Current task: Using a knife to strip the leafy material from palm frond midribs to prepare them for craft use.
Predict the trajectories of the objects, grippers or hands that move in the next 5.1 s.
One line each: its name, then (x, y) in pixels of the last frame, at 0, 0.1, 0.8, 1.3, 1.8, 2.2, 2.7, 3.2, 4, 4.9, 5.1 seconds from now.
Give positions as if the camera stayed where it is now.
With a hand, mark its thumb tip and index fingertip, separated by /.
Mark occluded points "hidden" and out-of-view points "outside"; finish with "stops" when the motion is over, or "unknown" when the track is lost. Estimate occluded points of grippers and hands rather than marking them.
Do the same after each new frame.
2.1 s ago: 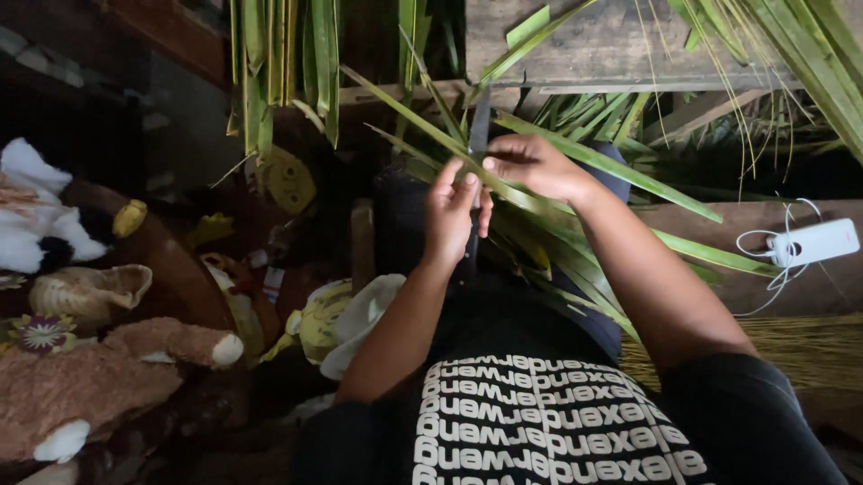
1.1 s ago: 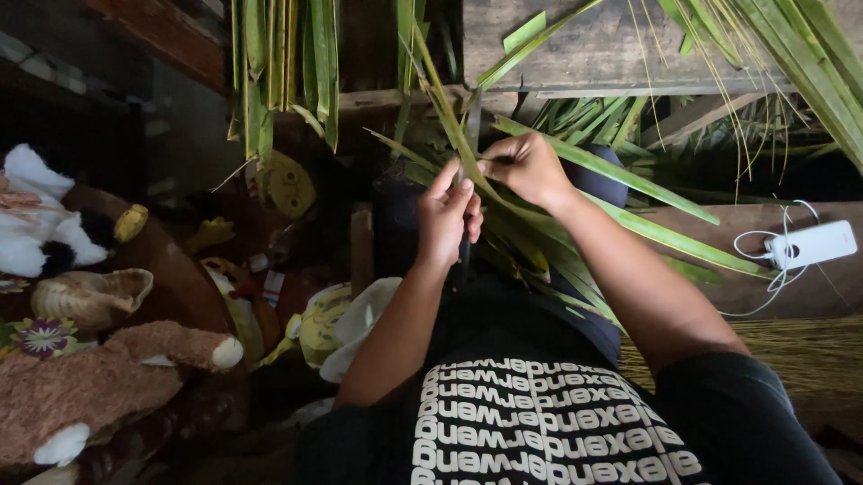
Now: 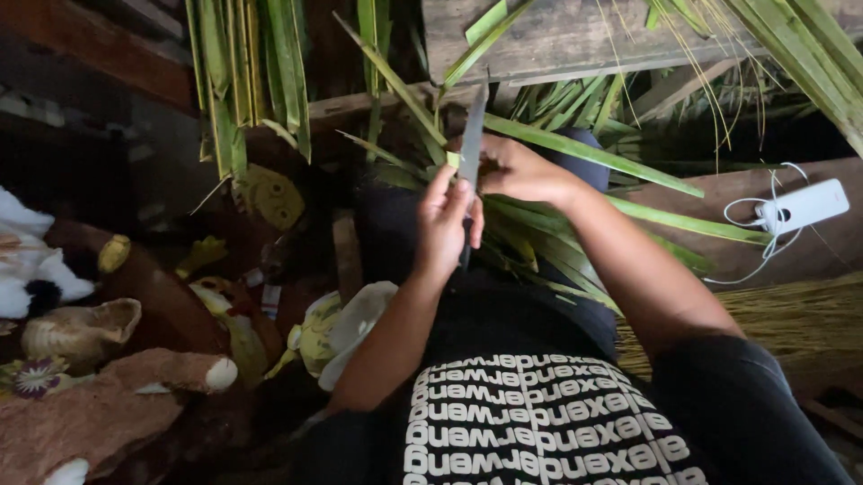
knife with black handle: (469, 164) (455, 159) (473, 164) (463, 166) (503, 181) (488, 172) (485, 167) (481, 166) (464, 165) (438, 149) (472, 152)
palm leaflet with midrib: (510, 178) (488, 170) (489, 172) (447, 160) (463, 149) (470, 154) (469, 165) stops
left hand: (461, 183)/(455, 153) (450, 179)/(445, 151) (466, 186)/(470, 161) (457, 187)/(462, 166) (491, 203)/(485, 163) (478, 190)/(474, 159) (476, 189)/(476, 162) (473, 186)/(466, 158) (461, 180)/(450, 155) (438, 174)/(422, 148) (470, 185)/(458, 158)
right hand: (480, 187)/(453, 161) (490, 195)/(467, 168) (511, 192)/(508, 199) (515, 190)/(509, 199) (520, 174)/(502, 176) (504, 175)/(504, 178) (501, 173)/(494, 163) (497, 186)/(488, 169) (489, 181)/(478, 173) (500, 182)/(488, 166) (489, 178)/(474, 170)

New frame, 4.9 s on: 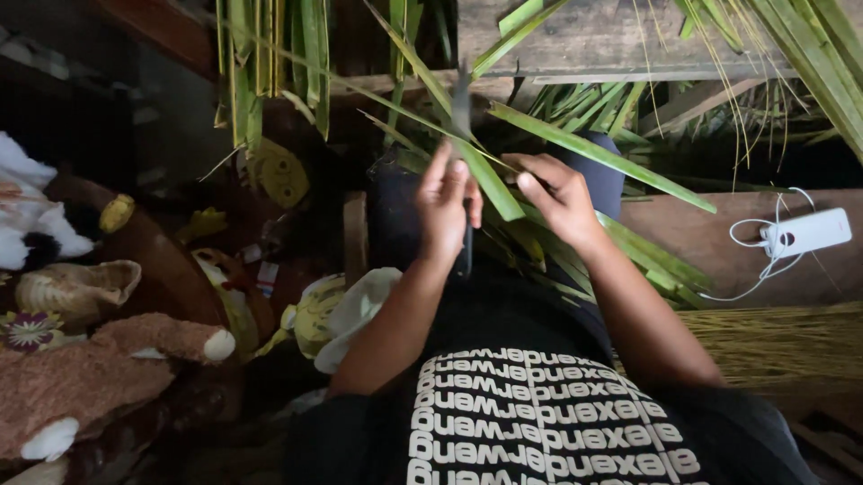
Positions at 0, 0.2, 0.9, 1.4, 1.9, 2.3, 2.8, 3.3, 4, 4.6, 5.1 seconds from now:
knife with black handle: (461, 141) (495, 147) (453, 135) (461, 138) (470, 144) (442, 135) (420, 128) (393, 129) (440, 141) (420, 138) (527, 178)
palm leaflet with midrib: (491, 158) (494, 156) (495, 166) (491, 167) (486, 162) (489, 165) (496, 160) (533, 137) (534, 171) (496, 182) (517, 174)
left hand: (459, 166)/(444, 139) (490, 180)/(479, 152) (454, 165)/(442, 144) (462, 165)/(448, 144) (472, 170)/(461, 151) (444, 156)/(431, 134) (423, 150)/(413, 130) (396, 142)/(377, 119) (437, 147)/(421, 117) (416, 147)/(406, 118) (516, 200)/(516, 149)
right hand: (523, 178)/(511, 162) (511, 175)/(496, 165) (512, 180)/(503, 175) (501, 174)/(495, 173) (494, 166)/(485, 162) (503, 172)/(495, 170) (511, 171)/(502, 168) (542, 147)/(532, 144) (549, 187)/(543, 187) (543, 204)/(533, 203) (535, 177)/(539, 186)

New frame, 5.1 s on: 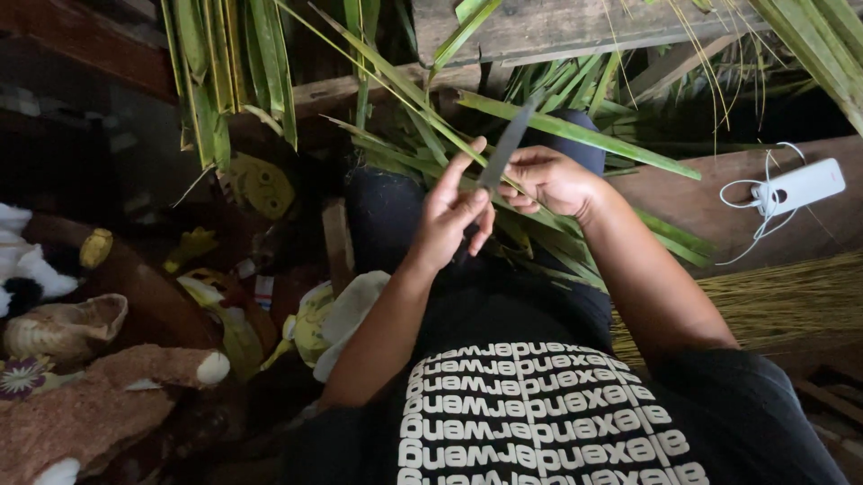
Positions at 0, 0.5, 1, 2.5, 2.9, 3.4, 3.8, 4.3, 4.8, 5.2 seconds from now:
knife with black handle: (494, 170) (414, 141) (506, 183) (491, 166) (496, 172) (497, 166) (495, 161) (454, 133) (489, 152) (440, 131)
palm leaflet with midrib: (485, 166) (468, 164) (455, 143) (452, 161) (459, 152) (459, 145) (455, 141) (450, 138) (459, 123) (439, 131)
left hand: (485, 194)/(480, 141) (412, 158)/(406, 137) (495, 203)/(490, 158) (481, 182)/(484, 169) (485, 187)/(489, 162) (485, 183)/(485, 153) (483, 178)/(480, 151) (448, 156)/(454, 140) (480, 167)/(477, 138) (438, 143)/(430, 123)
right hand: (506, 166)/(510, 175) (523, 200)/(524, 212) (518, 186)/(508, 180) (499, 165)/(497, 165) (498, 193)/(496, 184) (502, 180)/(513, 192) (502, 175)/(519, 194) (492, 182)/(491, 177) (501, 171)/(492, 165) (490, 179)/(487, 181)

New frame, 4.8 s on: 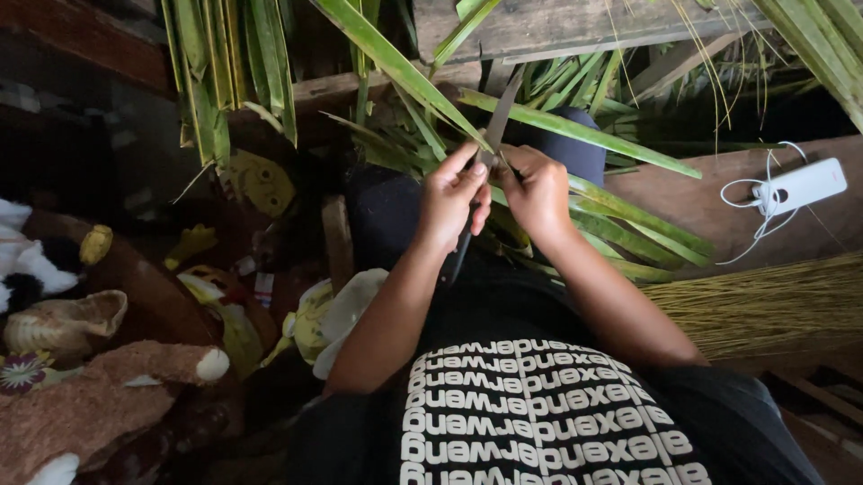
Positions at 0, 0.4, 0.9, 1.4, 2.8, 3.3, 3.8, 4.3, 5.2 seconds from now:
knife with black handle: (488, 151) (439, 130) (422, 127) (448, 133) (410, 121) (397, 126) (420, 128) (353, 132) (476, 170)
palm leaflet with midrib: (458, 121) (439, 130) (426, 138) (436, 131) (439, 126) (469, 101) (444, 151) (388, 145) (403, 145)
left hand: (480, 166)/(476, 137) (437, 141)/(429, 121) (425, 145)/(411, 121) (450, 157)/(439, 131) (407, 125)/(402, 108) (392, 128)/(364, 105) (420, 143)/(415, 116) (349, 142)/(345, 115) (467, 186)/(462, 142)
right hand: (501, 170)/(491, 163) (490, 177)/(486, 179) (486, 160)/(470, 150) (465, 155)/(459, 149) (492, 151)/(484, 146) (508, 131)/(501, 126) (488, 192)/(487, 180) (502, 194)/(498, 173) (499, 176)/(508, 188)

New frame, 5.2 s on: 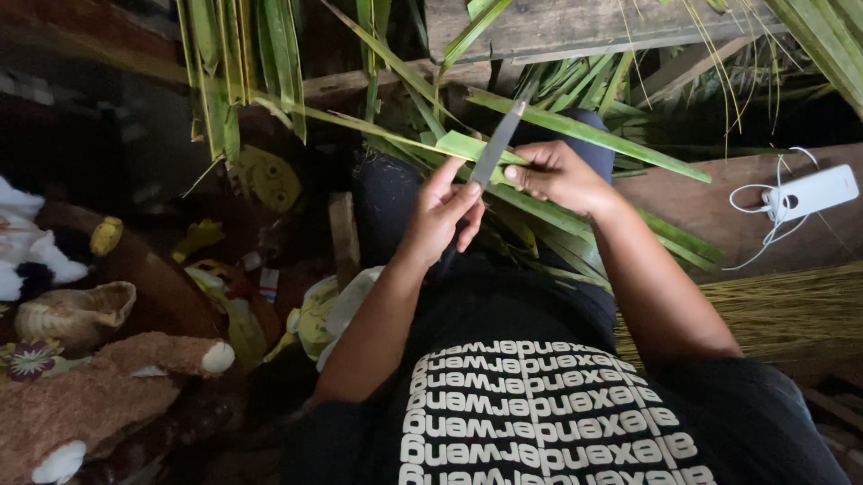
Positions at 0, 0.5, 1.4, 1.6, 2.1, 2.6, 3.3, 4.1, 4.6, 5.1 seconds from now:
knife with black handle: (484, 170) (485, 181) (480, 164) (481, 159) (483, 155) (453, 140) (503, 173) (502, 172) (474, 158) (486, 164)
palm leaflet with midrib: (411, 143) (405, 147) (402, 128) (402, 122) (400, 113) (398, 116) (509, 118) (602, 169) (590, 155) (597, 203)
left hand: (475, 186)/(471, 141) (472, 196)/(466, 153) (469, 175)/(460, 149) (469, 175)/(457, 148) (472, 174)/(462, 146) (445, 161)/(446, 147) (495, 193)/(482, 143) (495, 189)/(473, 135) (465, 171)/(460, 133) (478, 185)/(474, 141)
right hand: (507, 176)/(516, 188) (506, 167)/(503, 166) (496, 158)/(497, 150) (494, 160)/(497, 150) (494, 168)/(496, 159) (498, 180)/(497, 169) (511, 168)/(509, 168) (512, 165)/(515, 157) (521, 178)/(523, 174) (517, 158)/(513, 158)

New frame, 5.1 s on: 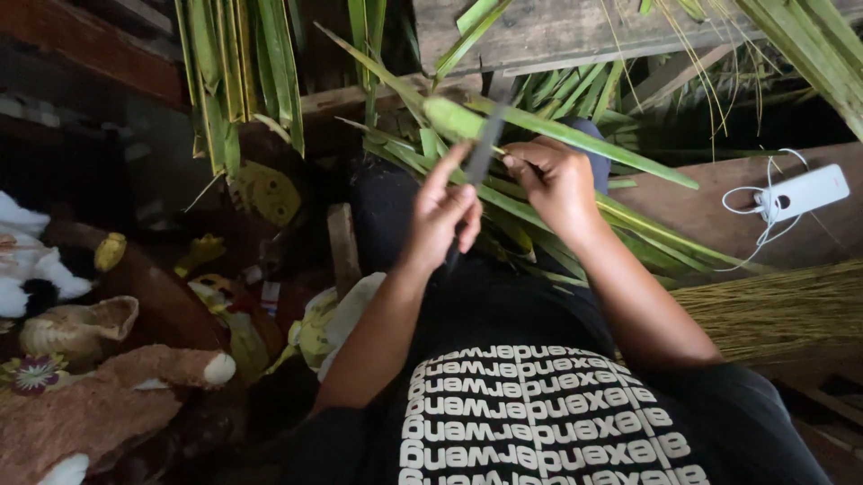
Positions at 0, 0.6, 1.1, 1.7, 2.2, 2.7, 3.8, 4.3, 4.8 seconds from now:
knife with black handle: (477, 167) (470, 161) (442, 136) (468, 148) (453, 162) (435, 150) (502, 180) (471, 159) (453, 153)
palm leaflet with midrib: (587, 202) (587, 225) (586, 238) (566, 230) (561, 225) (576, 219) (570, 216) (566, 222) (559, 225)
left hand: (470, 188)/(465, 145) (462, 175)/(462, 147) (437, 149)/(438, 127) (460, 169)/(450, 131) (450, 156)/(448, 140) (435, 164)/(398, 124) (496, 194)/(493, 152) (465, 169)/(469, 142) (452, 159)/(453, 137)
right hand: (508, 160)/(504, 160) (509, 168)/(502, 168) (507, 191)/(502, 184) (510, 187)/(492, 168) (498, 186)/(492, 181) (517, 172)/(512, 167) (515, 180)/(504, 178) (506, 185)/(499, 183) (501, 193)/(496, 191)

